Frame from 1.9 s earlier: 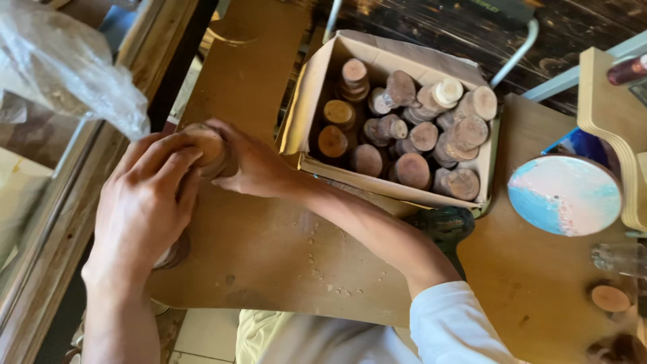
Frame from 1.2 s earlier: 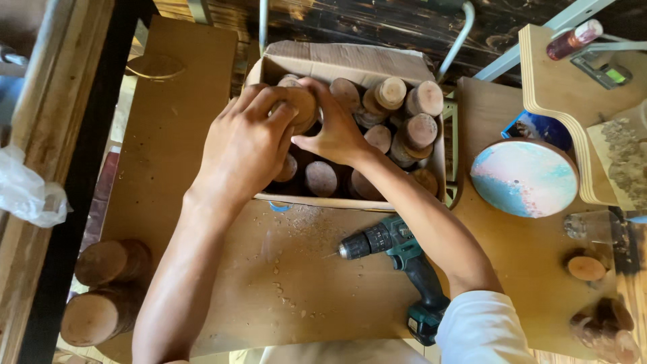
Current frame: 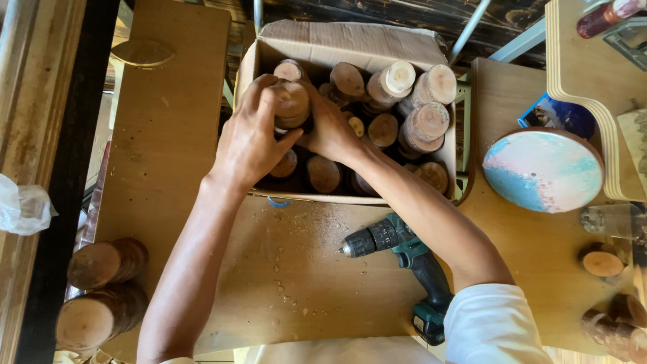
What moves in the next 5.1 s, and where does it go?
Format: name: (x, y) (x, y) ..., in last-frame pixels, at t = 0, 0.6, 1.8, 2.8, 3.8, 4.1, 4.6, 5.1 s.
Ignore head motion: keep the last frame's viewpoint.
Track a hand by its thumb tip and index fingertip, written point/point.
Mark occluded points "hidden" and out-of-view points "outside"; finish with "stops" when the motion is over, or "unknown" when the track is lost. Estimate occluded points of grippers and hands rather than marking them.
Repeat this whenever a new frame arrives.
stack of wooden discs: (288, 105) (267, 113) (283, 153) stops
stack of reddish wooden discs: (105, 263) (105, 263) (105, 263) (105, 263) (105, 263) (104, 264) (109, 256) (132, 223)
left hand: (296, 132)/(279, 98) (279, 137)/(250, 99) (282, 181)/(276, 145) (285, 176)/(272, 134) (80, 281)/(55, 256) (76, 276)/(81, 255) (81, 276)/(82, 261) (86, 246)/(98, 232)
right hand: (287, 138)/(288, 78) (288, 144)/(295, 81) (322, 162)/(319, 117) (371, 137)/(357, 108) (303, 148)/(292, 139) (183, 234)/(157, 219) (133, 282)/(90, 239) (147, 258)/(118, 189)

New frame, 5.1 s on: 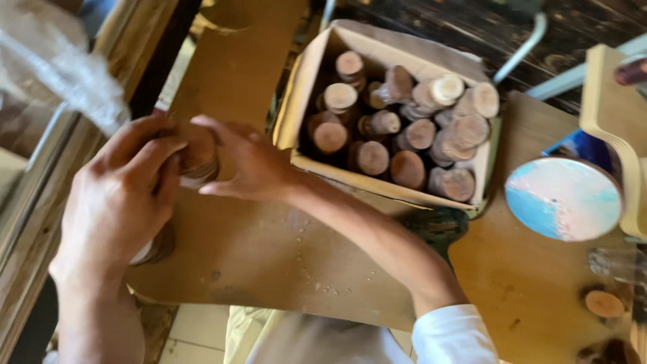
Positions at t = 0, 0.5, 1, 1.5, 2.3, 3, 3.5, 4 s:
stack of reddish wooden discs: (196, 154) (412, 78) (439, 107) (435, 123) (442, 127) (429, 133) (427, 142) (429, 129)
left hand: (167, 156)/(181, 145) (403, 76)/(413, 67) (434, 123)/(439, 100) (422, 144)/(442, 109) (426, 149)/(442, 116) (404, 169)/(436, 156) (396, 162)/(419, 148) (409, 147)/(428, 123)
right hand: (200, 190)/(192, 120) (383, 116)/(417, 63) (421, 134)/(454, 85) (418, 145)/(458, 92) (505, 140)/(526, 112) (498, 141)/(517, 122) stops

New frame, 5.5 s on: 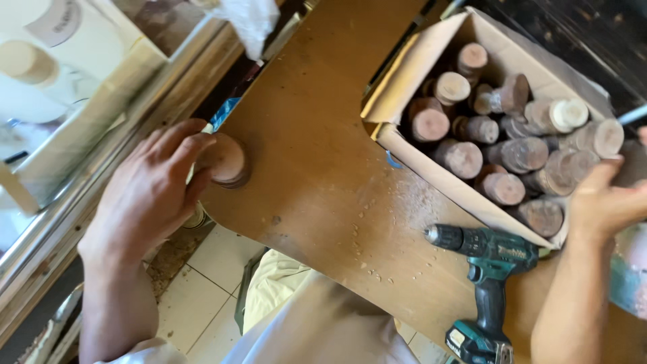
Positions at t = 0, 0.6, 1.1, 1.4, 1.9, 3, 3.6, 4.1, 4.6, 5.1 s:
stack of wide wooden discs: (222, 160) (214, 159) (212, 168) (219, 165) (361, 108) (571, 72) (518, 110) (507, 121) (505, 124) (493, 127)
left hand: (214, 172)/(214, 133) (207, 181)/(201, 150) (214, 200)/(195, 157) (234, 198)/(201, 140) (365, 148)/(370, 56) (556, 90)/(602, 31) (501, 134)/(539, 79) (476, 140)/(517, 93) (472, 142)/(523, 86) (460, 122)/(513, 87)
right hand: (620, 149)/(636, 146) (257, 203)/(268, 128) (221, 201)/(221, 136) (232, 201)/(229, 134) (332, 144)/(369, 71) (518, 101)/(592, 63) (551, 117)/(579, 83) (493, 142)/(522, 110) (496, 146)/(519, 119) (570, 232)/(579, 221)

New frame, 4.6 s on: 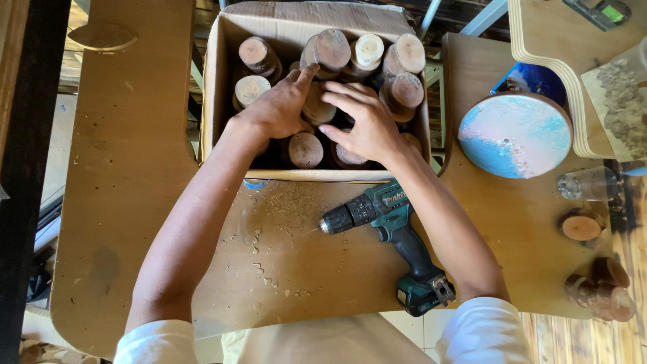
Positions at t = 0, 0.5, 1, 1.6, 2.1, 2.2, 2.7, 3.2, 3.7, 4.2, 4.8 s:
stack of wide wooden discs: (317, 104) (319, 107) (324, 123) stops
short stack of wooden discs: (580, 226) (580, 226) (580, 226) (580, 226) (594, 223) (594, 223) (575, 223) (506, 222) (464, 210) (412, 221) (298, 230)
left hand: (309, 131)/(317, 61) (294, 117)/(314, 64) (289, 117)/(316, 80) (313, 142)/(318, 102) (323, 154)/(328, 112) (326, 157)/(329, 117) (334, 153)/(333, 122) (333, 150)/(328, 120) stops
right hand: (324, 127)/(323, 95) (407, 174)/(408, 160) (440, 192)/(441, 182) (552, 223)/(566, 215) (578, 212)/(620, 217) (578, 213)/(617, 212) (566, 215)/(583, 213) (497, 226)/(513, 212) (457, 214)/(472, 198) (405, 228)/(413, 210) (302, 242)/(285, 230)

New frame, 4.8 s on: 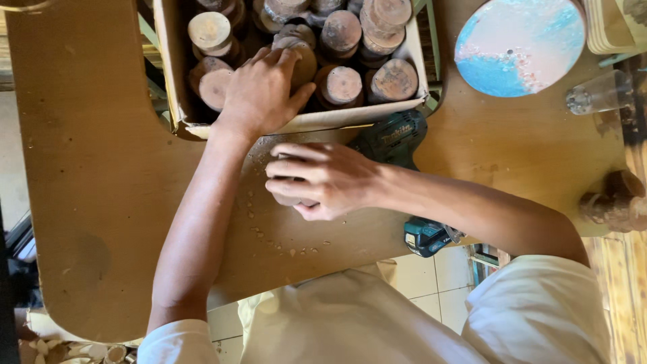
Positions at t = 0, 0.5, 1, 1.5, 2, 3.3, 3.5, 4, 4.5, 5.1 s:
tall stack of wooden discs: (616, 211) (616, 211) (616, 211) (616, 211) (616, 211) (639, 213) (638, 212) (636, 212) (600, 202) (535, 189)
left hand: (314, 86)/(299, 54) (314, 86)/(299, 54) (313, 89)/(303, 60) (298, 98)/(294, 69) (298, 94)/(291, 64) (302, 91)/(294, 62) (300, 90)/(296, 60) (299, 92)/(294, 62) stops
right hand: (294, 196)/(273, 185) (274, 197)/(265, 173) (342, 166)/(347, 134) (639, 161)/outside (637, 182)/outside (610, 202)/outside (608, 202)/outside (616, 201)/outside (580, 197)/(639, 193) (515, 189)/(572, 174)

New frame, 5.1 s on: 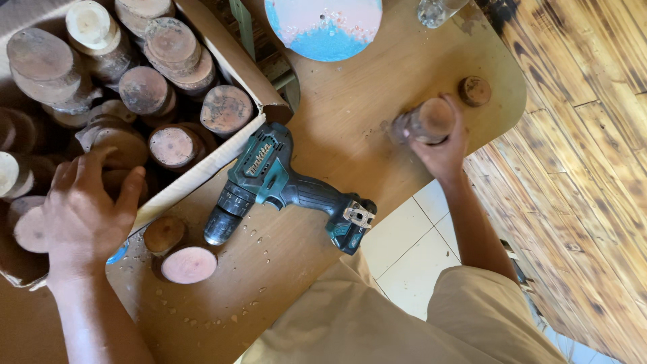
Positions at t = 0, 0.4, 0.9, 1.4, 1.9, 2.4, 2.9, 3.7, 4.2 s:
tall stack of wooden discs: (425, 121) (399, 133) (391, 132) (294, 216) (267, 244) (275, 229) stops
small stack of dark wooden discs: (474, 91) (474, 91) (474, 91) (474, 91) (474, 91) (474, 91) (474, 89) (410, 94) (191, 234)
left hand: (137, 173)/(113, 152) (134, 171)/(111, 149) (136, 182)/(101, 149) (293, 263)/(287, 207) (262, 275)/(238, 227) (279, 257)/(259, 230) (284, 269)/(263, 227) (286, 277)/(240, 219) (158, 275)/(83, 239)
right hand: (405, 134)/(442, 95) (374, 154)/(412, 100) (365, 159)/(401, 100) (288, 248)/(270, 184) (265, 257)/(244, 232) (286, 251)/(247, 207) (456, 84)/(493, 60) (391, 109)/(407, 74) (203, 261)/(166, 238)

